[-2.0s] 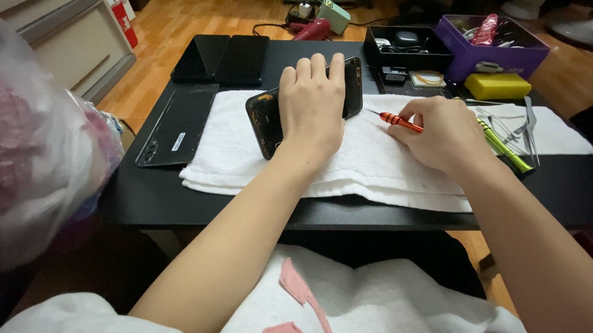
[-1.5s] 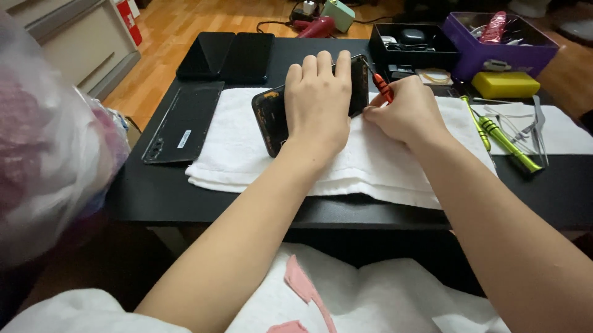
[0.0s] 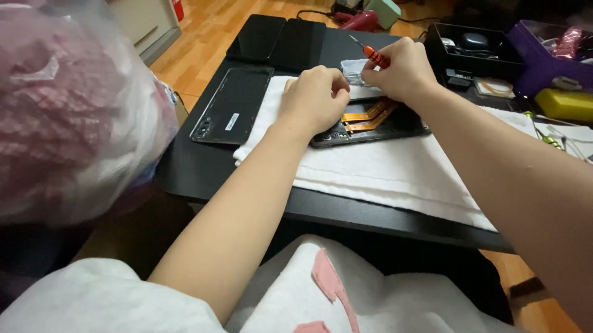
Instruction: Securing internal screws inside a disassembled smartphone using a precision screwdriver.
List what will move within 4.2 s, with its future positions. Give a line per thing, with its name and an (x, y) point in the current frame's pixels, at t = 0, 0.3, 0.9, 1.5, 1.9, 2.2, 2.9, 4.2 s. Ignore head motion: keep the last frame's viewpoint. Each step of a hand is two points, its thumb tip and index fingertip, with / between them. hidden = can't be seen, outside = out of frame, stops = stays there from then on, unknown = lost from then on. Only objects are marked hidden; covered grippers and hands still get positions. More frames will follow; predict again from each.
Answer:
opened black smartphone with orange flex cables: (369, 122) (367, 122) (361, 118) (365, 93) stops
red precision screwdriver: (382, 61) (381, 62) (463, 113) (451, 133) (446, 132) (444, 132) (443, 131) (439, 124)
left hand: (340, 91)/(348, 95) (341, 93)/(348, 97) (376, 146)/(345, 72) (367, 105)/(360, 68) (370, 105)/(364, 68) (367, 105)/(364, 71) (370, 107)/(362, 71) (363, 102)/(363, 69)
right hand: (370, 69)/(380, 81) (366, 69)/(380, 82) (453, 98)/(464, 125) (440, 136)/(442, 127) (431, 131)/(437, 125) (434, 130)/(435, 126) (434, 131)/(434, 124) (429, 108)/(447, 142)

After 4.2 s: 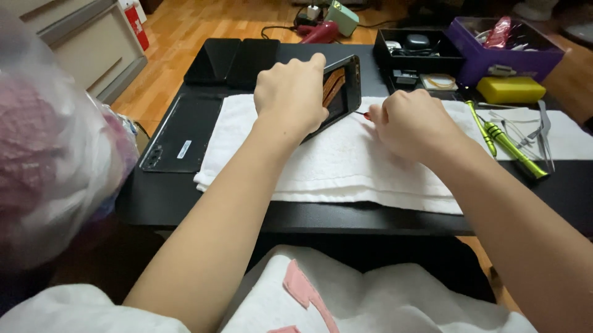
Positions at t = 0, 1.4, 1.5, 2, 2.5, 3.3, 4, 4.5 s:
right hand: (377, 108)/(399, 137) (371, 125)/(382, 125) (371, 126)/(381, 119) (387, 113)/(373, 127) (372, 125)/(375, 119) (373, 122)/(374, 119) (367, 112)/(380, 123) (378, 120)/(384, 125)

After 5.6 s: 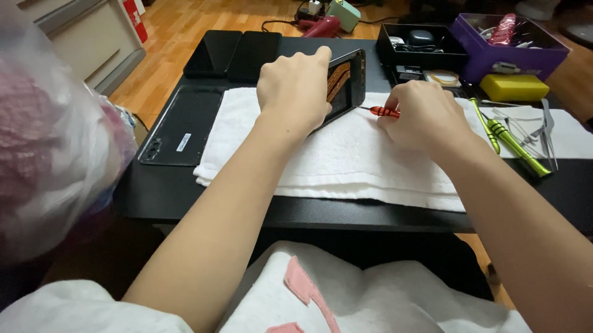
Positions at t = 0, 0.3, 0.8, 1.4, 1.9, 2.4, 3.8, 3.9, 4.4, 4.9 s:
opened black smartphone with orange flex cables: (324, 92) (325, 91) (325, 91) (326, 91) (326, 92) (327, 92) (323, 121) (317, 120) (320, 113) (325, 91)
red precision screwdriver: (397, 114) (396, 114) (397, 115) (395, 91) (373, 94) (371, 96) (380, 119) (375, 118) (386, 113) (388, 94)
left hand: (323, 106)/(315, 75) (322, 107)/(315, 75) (322, 106)/(315, 75) (320, 105)/(317, 74) (326, 108)/(318, 74) (322, 106)/(318, 74) (342, 132)/(336, 95) (340, 136)/(330, 95) (330, 143)/(330, 95) (332, 122)/(315, 77)
right hand: (383, 120)/(388, 112) (381, 116)/(388, 111) (397, 118)/(382, 116) (373, 107)/(374, 110) (363, 106)/(369, 116) (357, 108)/(365, 115) (379, 137)/(386, 128) (384, 129)/(396, 123) (387, 120)/(398, 117) (378, 102)/(399, 108)

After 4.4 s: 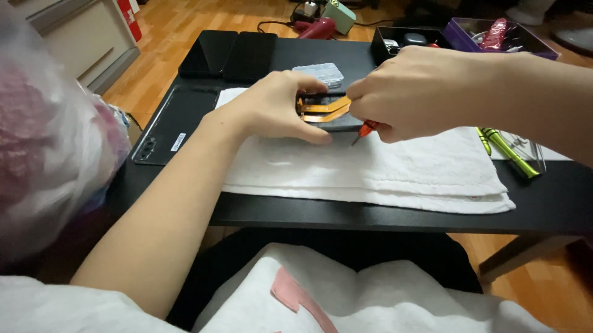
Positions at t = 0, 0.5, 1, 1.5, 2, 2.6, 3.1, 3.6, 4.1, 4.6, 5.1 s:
opened black smartphone with orange flex cables: (317, 112) (322, 90) (329, 95) (325, 96) (316, 129) (325, 67) (328, 64) (330, 74) (328, 94) (327, 140) (329, 148)
red precision screwdriver: (382, 112) (384, 94) (389, 90) (384, 95) (386, 142) (392, 66) (397, 67) (393, 74) (387, 92) (386, 157) (403, 168)
left hand: (327, 142)/(327, 94) (329, 121)/(312, 76) (335, 124)/(323, 77) (337, 126)/(323, 83) (319, 153)/(337, 117) (337, 103)/(314, 48) (327, 100)/(315, 44) (328, 111)/(319, 56) (336, 128)/(321, 77) (322, 166)/(360, 126) (322, 173)/(368, 149)
right hand: (383, 119)/(393, 116) (374, 102)/(395, 107) (376, 108)/(396, 112) (378, 118)/(398, 112) (384, 155)/(385, 150) (375, 77)/(397, 82) (380, 77)/(398, 88) (377, 92)/(402, 90) (381, 113)/(401, 107) (386, 176)/(392, 166) (392, 158)/(391, 162)

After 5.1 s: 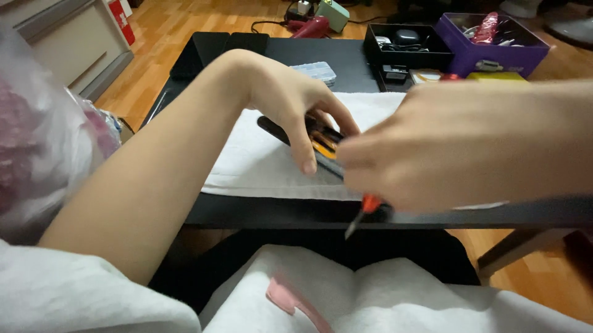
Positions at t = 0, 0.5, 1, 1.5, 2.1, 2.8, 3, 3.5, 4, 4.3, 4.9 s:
opened black smartphone with orange flex cables: (320, 148) (312, 54) (324, 62) (340, 94) (329, 140) (327, 91) (323, 80) (324, 82) (324, 87) (319, 95) (316, 109)
red precision screwdriver: (394, 166) (406, 62) (390, 62) (397, 91) (402, 168) (407, 104) (398, 85) (393, 84) (378, 83) (367, 95) (382, 107)
left hand: (312, 174)/(359, 148) (319, 93)/(297, 19) (308, 96)/(307, 36) (334, 124)/(329, 81) (322, 167)/(359, 137) (339, 130)/(329, 67) (337, 119)/(323, 57) (330, 116)/(319, 65) (320, 114)/(319, 69) (331, 128)/(323, 70) (322, 136)/(316, 86)
right hand: (383, 156)/(382, 161) (374, 77)/(377, 79) (380, 74)/(392, 88) (380, 114)/(400, 112) (405, 182)/(420, 172) (392, 117)/(395, 116) (378, 89)/(388, 98) (383, 94)/(381, 99) (382, 98)/(379, 96) (377, 108)/(375, 96) (387, 117)/(374, 99)

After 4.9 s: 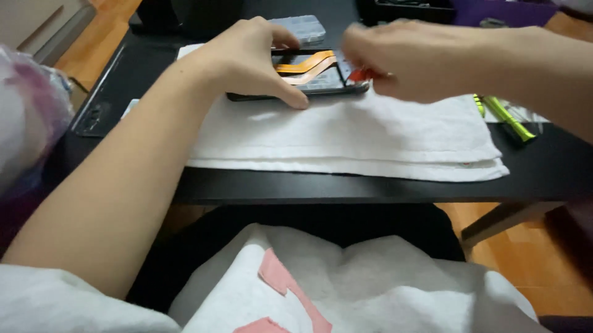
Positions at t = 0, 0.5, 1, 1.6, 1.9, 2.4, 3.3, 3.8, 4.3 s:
opened black smartphone with orange flex cables: (296, 74) (300, 82) (300, 82) (300, 82) (300, 82) (300, 82) (324, 82) (340, 92) (340, 89)
red precision screwdriver: (371, 72) (379, 37) (373, 44) (403, 63) (403, 62) (396, 63) outside (335, 12) (339, 7)
left hand: (302, 106)/(297, 46) (334, 15)/outside (331, 7)/(333, 13) (275, 38)/(281, 38) (261, 25)/(272, 33) (262, 28)/(278, 33) (282, 112)/(293, 14) (297, 60)/(306, 51) (297, 56)/(312, 60)
right hand: (376, 85)/(363, 64) (342, 14)/(373, 9) (340, 26)/(363, 15) (380, 42)/(385, 37) (384, 38)/(383, 34) (398, 30)/(378, 25) outside/(357, 1) (319, 16)/(326, 24) (316, 16)/(331, 25)

